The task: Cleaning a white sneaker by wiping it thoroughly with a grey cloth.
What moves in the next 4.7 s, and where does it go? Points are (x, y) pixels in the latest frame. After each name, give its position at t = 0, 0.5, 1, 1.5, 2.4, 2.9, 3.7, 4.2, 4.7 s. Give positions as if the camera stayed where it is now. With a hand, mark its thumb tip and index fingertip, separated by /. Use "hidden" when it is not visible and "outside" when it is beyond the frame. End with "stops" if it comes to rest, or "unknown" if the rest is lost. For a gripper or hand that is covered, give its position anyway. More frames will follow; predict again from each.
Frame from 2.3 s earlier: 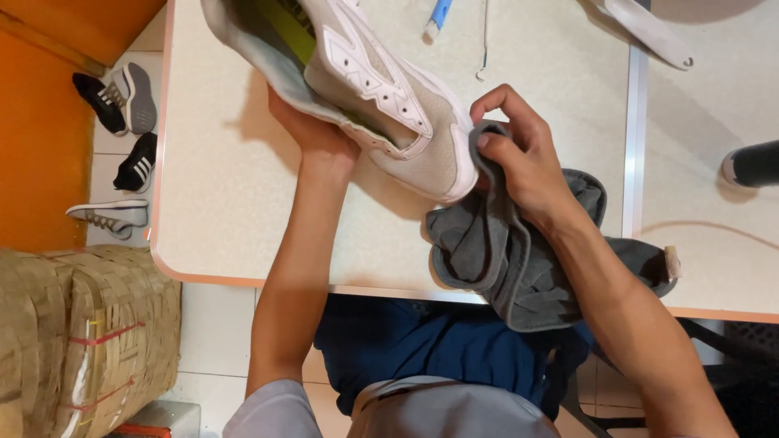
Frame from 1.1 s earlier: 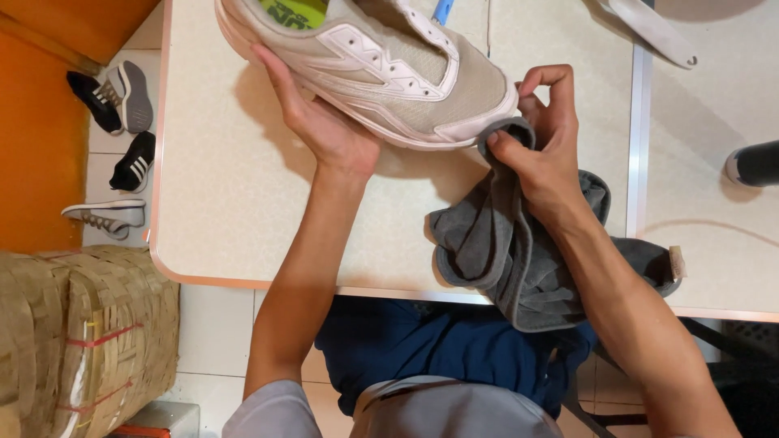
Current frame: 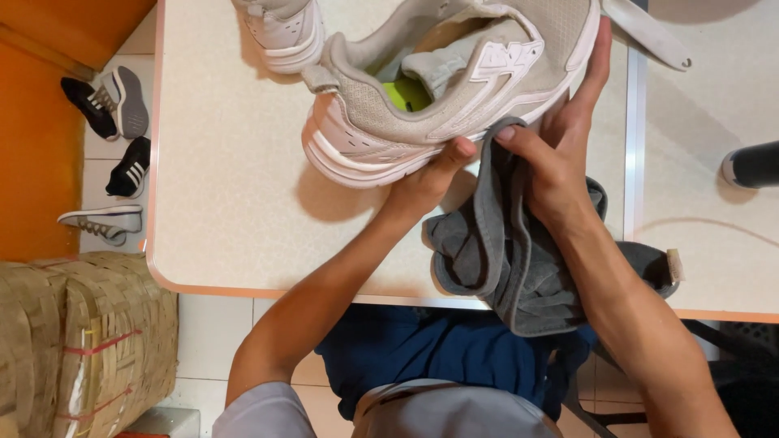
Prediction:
white laceless sneaker with green insole: (456, 85) (435, 75) (427, 66) (440, 69) (404, 62) (431, 106) (465, 149) (433, 118) (460, 140)
grey cloth: (526, 246) (533, 232) (531, 246) (529, 245) (544, 230) (540, 239) (543, 231) (530, 251) (533, 240)
left hand: (475, 152)/(461, 93) (417, 123)/(414, 82) (388, 100)/(417, 75) (466, 121)/(459, 79) (370, 101)/(377, 100) (362, 65)/(384, 43) (434, 108)/(451, 126) (388, 74)/(412, 79) (420, 96)/(419, 120)
right hand: (499, 126)/(607, 21) (556, 84)/(594, 21) (505, 110)/(553, 84) (488, 120)/(551, 79) (592, 67)/(587, 94) (528, 90)/(541, 106) (577, 66)/(580, 106) (486, 126)/(501, 136) (521, 106)/(537, 138)

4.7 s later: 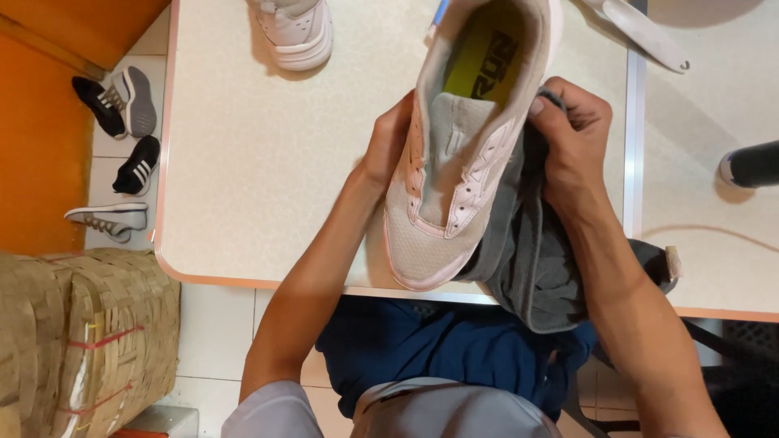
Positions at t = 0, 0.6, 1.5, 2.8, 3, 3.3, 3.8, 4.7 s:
white laceless sneaker with green insole: (463, 136) (422, 103) (431, 111) (438, 116) (463, 133) (446, 122) (437, 118) (434, 112)
left hand: (423, 93)/(423, 116) (384, 73)/(410, 71) (395, 72)/(424, 68) (388, 67)/(406, 76) (423, 75)/(459, 81) (407, 69)/(441, 71) (395, 67)/(427, 70) (384, 66)/(412, 68)
right hand: (521, 102)/(537, 134) (475, 147)/(504, 167) (481, 121)/(502, 140) (480, 121)/(499, 149) (515, 89)/(529, 121) (495, 108)/(492, 135) (476, 133)/(496, 158) (474, 141)/(498, 166)

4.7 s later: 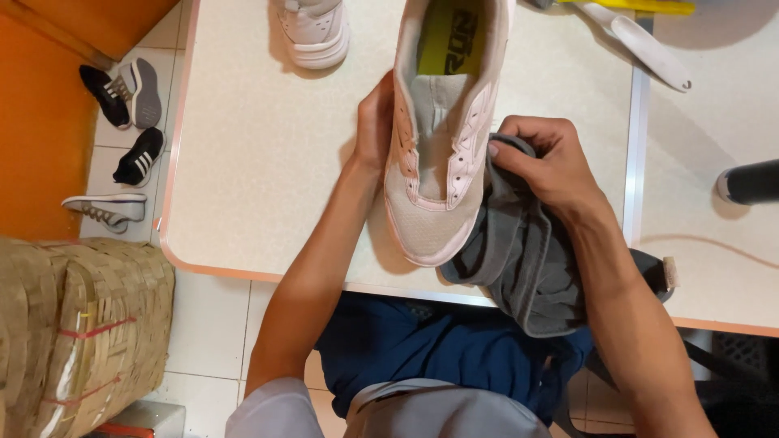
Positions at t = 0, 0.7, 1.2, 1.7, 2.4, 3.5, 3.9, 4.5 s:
white laceless sneaker with green insole: (447, 116) (450, 124) (463, 150) (445, 126) (468, 167) (463, 152) (441, 124) (461, 156)
grey cloth: (531, 249) (537, 250) (538, 235) (534, 250) (542, 230) (539, 228) (535, 244) (537, 232)
left hand: (401, 68)/(428, 72) (420, 89)/(438, 98) (441, 124)/(462, 112) (413, 89)/(443, 80) (458, 105)/(499, 112) (404, 122)/(430, 127) (441, 103)/(474, 111) (449, 98)/(480, 108)
right hand: (484, 146)/(507, 170) (495, 127)/(507, 149) (554, 94)/(562, 129) (489, 131)/(504, 155) (580, 79)/(600, 124) (563, 82)/(560, 106) (483, 140)/(489, 115) (560, 85)/(566, 107)

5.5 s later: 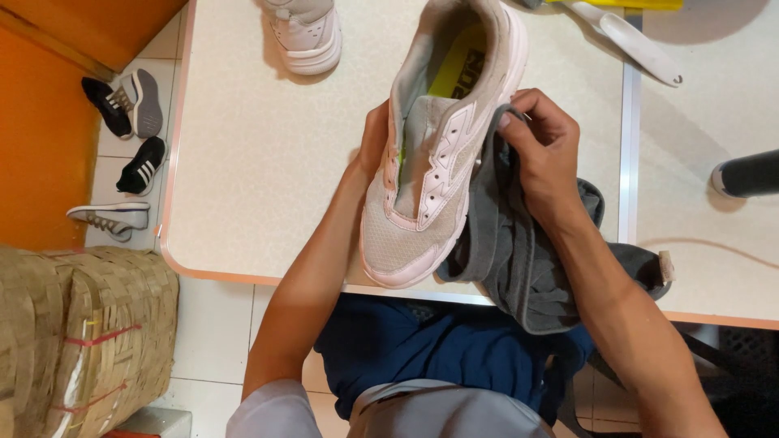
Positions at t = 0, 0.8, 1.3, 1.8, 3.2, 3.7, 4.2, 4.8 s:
white laceless sneaker with green insole: (438, 140) (410, 105) (397, 98) (361, 74) (356, 72) (394, 86) (418, 99) (406, 108)
left hand: (423, 89)/(452, 97) (355, 64)/(383, 42) (334, 57)/(359, 36) (267, 72)/(288, 32) (273, 69)/(278, 32) (310, 72)/(324, 35) (346, 68)/(375, 43) (350, 71)/(370, 54)
right hand: (493, 120)/(505, 128) (472, 133)/(481, 153) (480, 180)/(467, 179) (474, 157)/(465, 123) (467, 142)/(469, 116) (490, 115)/(492, 121) (497, 119)/(492, 117) (486, 142)/(484, 149)

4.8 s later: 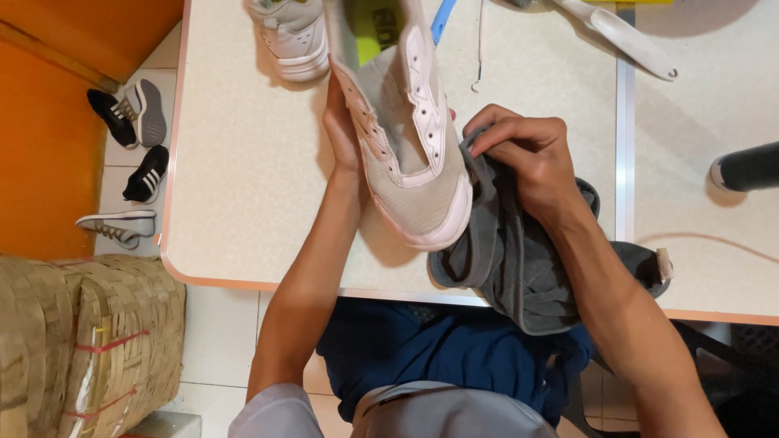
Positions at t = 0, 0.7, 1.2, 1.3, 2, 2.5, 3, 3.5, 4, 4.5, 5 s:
white laceless sneaker with green insole: (397, 112) (425, 136) (410, 137) (407, 139) (417, 141) (422, 118) (438, 138) (436, 137) (441, 136) stops
grey cloth: (521, 248) (529, 229) (532, 243) (532, 241) (527, 233) (526, 235) (525, 241) (522, 238) stops
left hand: (342, 76)/(360, 59) (367, 73)/(422, 53) (344, 129)/(385, 115) (343, 135)/(386, 120) (366, 81)/(427, 63) (367, 62)/(417, 45) (411, 63)/(462, 73) (427, 82)/(405, 43) (467, 121)/(469, 114) (461, 123)/(470, 126) (460, 128)/(469, 130)
right hand: (477, 144)/(474, 151) (479, 128)/(503, 61) (503, 125)/(474, 128) (501, 129)/(474, 126) (510, 114)/(521, 73) (501, 114)/(509, 75) (480, 129)/(480, 106) (495, 115)/(508, 80) (525, 101)/(527, 97) (471, 119)/(477, 117) (475, 114)/(482, 115)

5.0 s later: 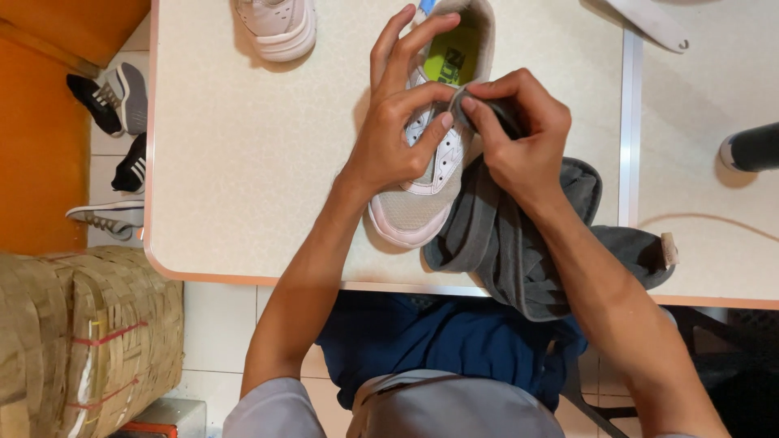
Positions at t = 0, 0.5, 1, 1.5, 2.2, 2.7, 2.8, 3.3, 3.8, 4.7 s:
grey cloth: (516, 231) (519, 234) (517, 231) (518, 230) (523, 228) (525, 222) (525, 224) (522, 221) (522, 229) (530, 223)
left hand: (453, 113)/(462, 115) (447, 116)/(467, 112) (457, 104)/(447, 121) (449, 101)/(444, 125) (455, 101)/(451, 124) (451, 96)/(445, 119) (450, 96)/(443, 122) (446, 98)/(441, 128) (446, 97)/(439, 125) (459, 95)/(448, 119)
right hand: (470, 97)/(476, 98) (467, 101)/(471, 105) (468, 98)/(479, 102) (453, 123)/(473, 118) (463, 112)/(497, 110) (487, 84)/(516, 89) (474, 99)/(496, 99) (477, 85)/(495, 89) (477, 91)/(493, 98) (508, 79)/(532, 85)

